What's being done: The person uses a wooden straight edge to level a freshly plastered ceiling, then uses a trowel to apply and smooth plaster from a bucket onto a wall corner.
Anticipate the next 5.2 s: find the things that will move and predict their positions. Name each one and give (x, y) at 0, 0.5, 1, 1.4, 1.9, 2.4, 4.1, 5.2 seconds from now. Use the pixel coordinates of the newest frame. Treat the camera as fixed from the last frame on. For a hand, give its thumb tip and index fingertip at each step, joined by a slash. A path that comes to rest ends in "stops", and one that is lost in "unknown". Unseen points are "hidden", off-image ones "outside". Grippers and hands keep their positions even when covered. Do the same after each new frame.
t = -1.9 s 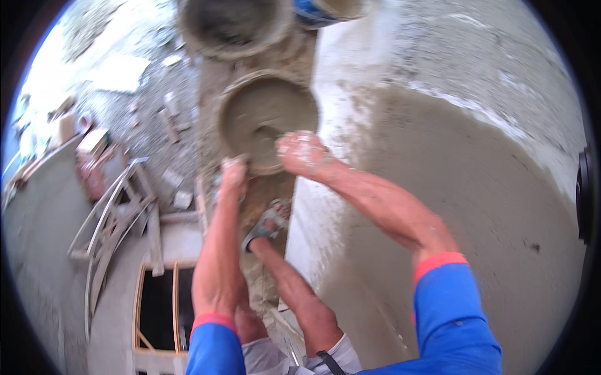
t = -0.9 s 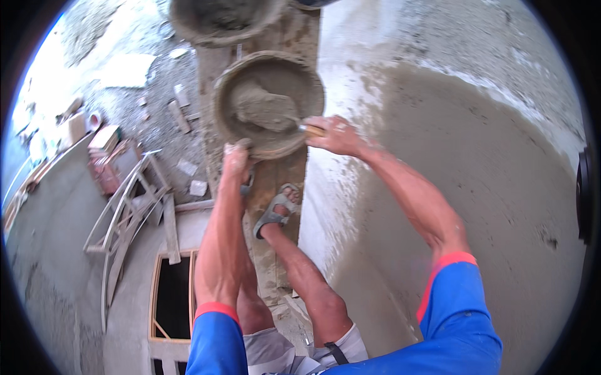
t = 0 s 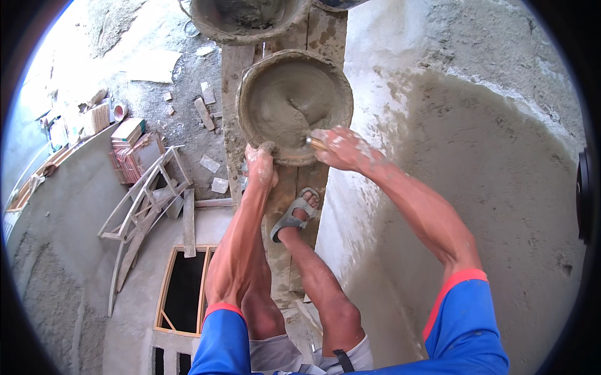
mortar-coated black bucket: (294, 106) (308, 149) (386, 298) (417, 291) (447, 343) outside hidden hidden
wooden-handled trowel: (302, 134) (365, 149) (447, 362) (464, 326) (487, 359) outside hidden hidden
left hand: (274, 145)/(269, 131) (270, 203)/(263, 186) (317, 356)/(315, 318) (344, 343)/(349, 305) outside/(394, 368) outside unknown
right hand: (326, 151)/(322, 141) (394, 178)/(395, 169) (444, 366)/(450, 355) (427, 352)/(433, 343) (469, 373)/(475, 364) outside unknown

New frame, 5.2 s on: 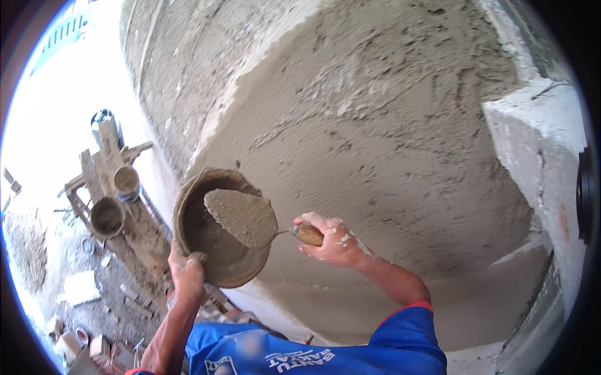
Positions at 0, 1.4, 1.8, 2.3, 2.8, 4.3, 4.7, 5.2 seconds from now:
mortar-coated black bucket: (221, 230) (210, 218) (189, 206) (179, 214) (197, 201) (197, 201) (217, 197) (233, 201)
wooden-handled trowel: (258, 225) (235, 232) (267, 161) (417, 24) (232, 200) (305, 117) (251, 211) (261, 202)
left hand: (201, 256)/(193, 228) (189, 241)/(183, 215) (163, 232)/(159, 205) (156, 238)/(149, 210) (176, 219)/(169, 193) (168, 219)/(166, 196) (191, 213)/(189, 188) (202, 218)/(199, 189)
right hand: (304, 246)/(302, 221) (265, 249)/(260, 230) (328, 188)/(332, 155) (433, 64)/(438, 54) (264, 214)/(253, 199) (344, 145)/(346, 122) (276, 230)/(268, 218) (296, 227)/(296, 203)

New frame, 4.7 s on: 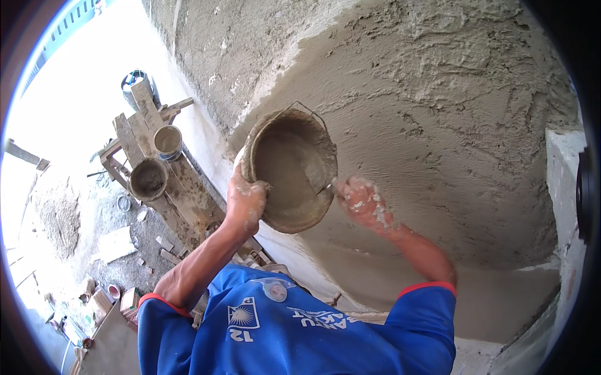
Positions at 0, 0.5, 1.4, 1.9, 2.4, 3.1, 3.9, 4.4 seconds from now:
mortar-coated black bucket: (289, 170) (308, 176) (320, 216) (330, 226) (316, 219) (347, 244) (346, 255) (344, 252)
wooden-handled trowel: (319, 180) (337, 178) (377, 199) (340, 229) (381, 208) (376, 225) (425, 267) (513, 190)
left hand: (262, 187)/(257, 160) (276, 194)/(271, 163) (300, 235)/(288, 209) (310, 241)/(296, 212) (293, 240)/(282, 210) (327, 257)/(320, 233) (321, 274)/(320, 253) (318, 273)/(316, 253)
right hand: (343, 200)/(336, 188) (369, 205)/(371, 182) (415, 211)/(412, 195) (350, 235)/(344, 225) (412, 224)/(412, 201) (397, 237)/(398, 232) (442, 267)/(450, 255) (505, 216)/(516, 209)

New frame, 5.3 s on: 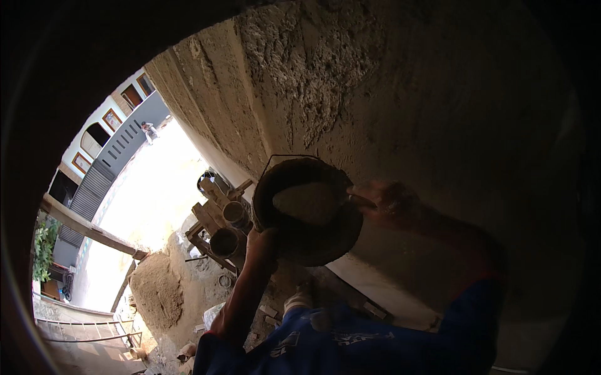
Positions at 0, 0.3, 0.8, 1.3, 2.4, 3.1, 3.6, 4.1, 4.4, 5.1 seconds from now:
mortar-coated black bucket: (306, 214) (301, 210) (329, 219) (345, 227) (344, 231) (356, 245) (339, 239) (365, 251) (354, 264) (329, 276)
wooden-handled trowel: (324, 202) (309, 132) (361, 162) (374, 233) (377, 220) (373, 245) (450, 118) (395, 255) (370, 263) (414, 180)
left hand: (284, 225)/(287, 221) (270, 230)/(272, 219) (289, 240)/(291, 232) (314, 240)/(317, 233) (307, 252)/(308, 239) (328, 263)/(329, 255) (313, 257)/(314, 242) (338, 269)/(341, 255) (332, 283)/(332, 270) (313, 297)/(308, 280)
right hand: (372, 207)/(366, 189) (367, 111)/(361, 98) (389, 163)/(383, 138) (380, 239)/(378, 230) (409, 210)/(399, 202) (408, 254)/(405, 238) (487, 153)/(485, 127) (399, 261)/(397, 257) (404, 271)/(402, 265) (449, 204)/(446, 182)

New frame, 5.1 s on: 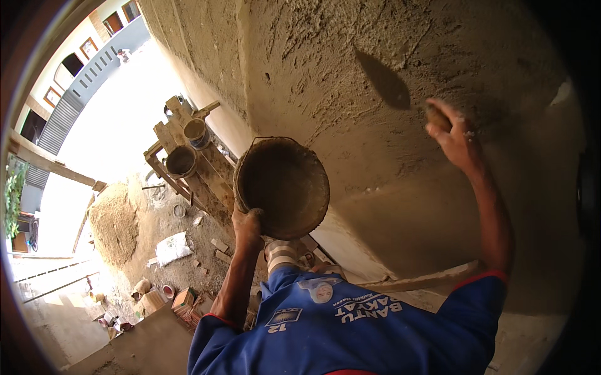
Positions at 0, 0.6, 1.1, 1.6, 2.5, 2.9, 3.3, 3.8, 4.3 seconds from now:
mortar-coated black bucket: (282, 188) (307, 179) (253, 167) (247, 161) (232, 164) (231, 167) (238, 148) (221, 144) (220, 147)
wooden-handled trowel: (394, 91) (332, 194) (273, 170) (293, 123) (249, 161) (288, 88) (263, 152) (232, 134) (264, 73)
left hand: (261, 211)/(257, 191) (281, 199)/(279, 178) (236, 189)/(233, 175) (228, 184)/(225, 170) (221, 186)/(217, 173) (221, 186)/(217, 174) (227, 167)/(221, 154) (210, 163)/(206, 154) (209, 166)/(205, 157)
right hand: (429, 124)/(428, 103) (347, 197)/(338, 185) (319, 167)/(310, 151) (326, 130)/(317, 115) (276, 157)/(273, 149) (306, 103)/(307, 90) (278, 151)/(266, 145) (257, 130)/(250, 121) (283, 83)/(282, 73)

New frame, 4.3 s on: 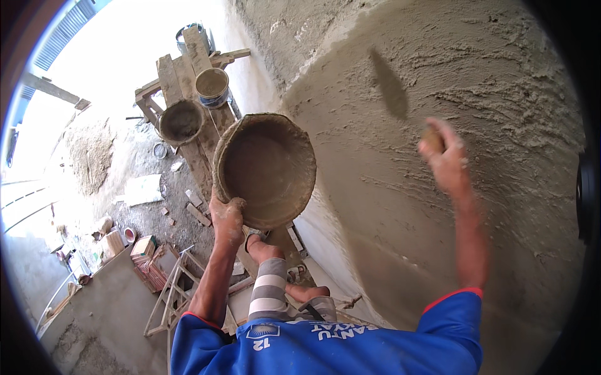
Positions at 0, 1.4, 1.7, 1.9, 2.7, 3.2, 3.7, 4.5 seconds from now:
mortar-coated black bucket: (264, 172) (273, 188) (315, 217) (346, 250) (409, 310) (414, 321) (410, 323) (385, 324)
wooden-handled trowel: (396, 98) (419, 115) (362, 215) (367, 243) (481, 319) (444, 320) (397, 321) (460, 326)
left hand: (242, 201)/(234, 177) (247, 218)/(240, 191) (285, 244)/(281, 211) (316, 276)/(318, 246) (380, 332)/(389, 312) (393, 336)/(400, 318) (390, 337)/(397, 318) (363, 343)/(365, 326)
right hand: (422, 145)/(425, 124) (439, 165)/(445, 144) (397, 242)/(394, 228) (378, 265)/(377, 252) (484, 336)/(496, 321) (446, 334)/(454, 326) (398, 332)/(401, 322) (463, 344)/(471, 333)

